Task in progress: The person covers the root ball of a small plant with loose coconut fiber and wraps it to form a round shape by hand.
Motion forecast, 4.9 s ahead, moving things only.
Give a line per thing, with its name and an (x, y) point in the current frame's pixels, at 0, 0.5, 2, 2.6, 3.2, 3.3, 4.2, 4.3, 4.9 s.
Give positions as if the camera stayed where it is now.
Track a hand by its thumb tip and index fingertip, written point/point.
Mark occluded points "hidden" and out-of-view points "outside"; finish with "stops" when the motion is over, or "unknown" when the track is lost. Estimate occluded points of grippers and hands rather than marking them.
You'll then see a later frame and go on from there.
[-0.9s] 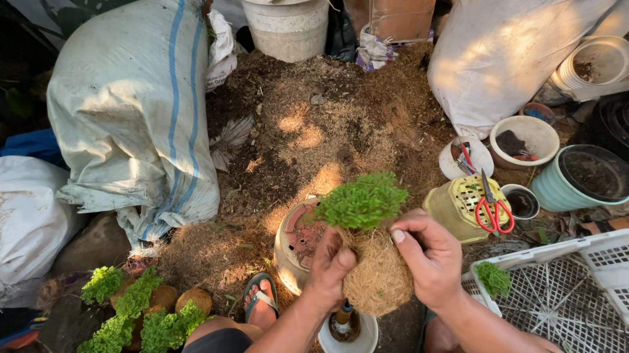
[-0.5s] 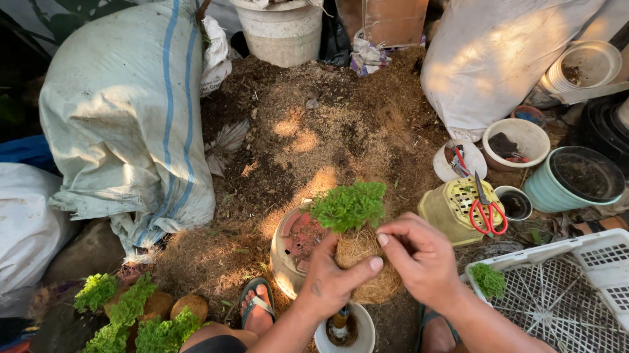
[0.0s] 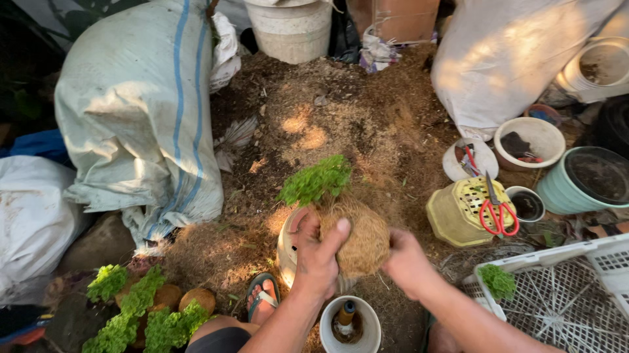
small green plant with coconut fiber root ball: (349, 221) (362, 223) (370, 236) (385, 237) (387, 246) (388, 247) (391, 237) (393, 231) (389, 249)
left hand: (343, 225)/(339, 205) (366, 228)/(357, 204) (349, 216)/(364, 224) (333, 222)/(356, 215) (359, 226)/(360, 220) (358, 226)/(363, 216) (355, 232)/(343, 201) (384, 258)/(341, 202) (376, 247)/(360, 205)
right hand: (369, 248)/(362, 237) (384, 275)/(382, 268) (393, 230)/(384, 219) (373, 251)/(381, 209) (366, 259)/(368, 217) (367, 257)/(372, 216) (387, 245)/(379, 215) (391, 237)/(385, 212) (375, 260)/(374, 224)

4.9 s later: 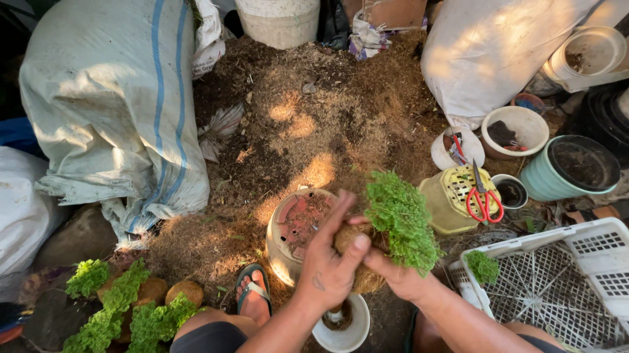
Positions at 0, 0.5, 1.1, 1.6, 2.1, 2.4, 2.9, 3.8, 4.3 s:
small green plant with coconut fiber root ball: (378, 240) (386, 225) (380, 237) (385, 219) (387, 234) (401, 225) (388, 238) (389, 241) (393, 242)
left hand: (365, 239)/(348, 196) (397, 272)/(354, 204) (357, 226)/(344, 195) (403, 283)/(347, 199) (395, 280)/(365, 211) (415, 292)/(351, 201) (360, 240)/(343, 205) (346, 230)/(347, 202) (407, 303)/(366, 208)
right hand: (364, 251)/(364, 216) (382, 226)/(375, 208) (366, 243)/(364, 213) (382, 221)/(378, 200) (379, 247)/(370, 215) (401, 213)/(393, 200) (382, 239)/(374, 212) (367, 250)/(365, 217) (377, 249)/(378, 211)

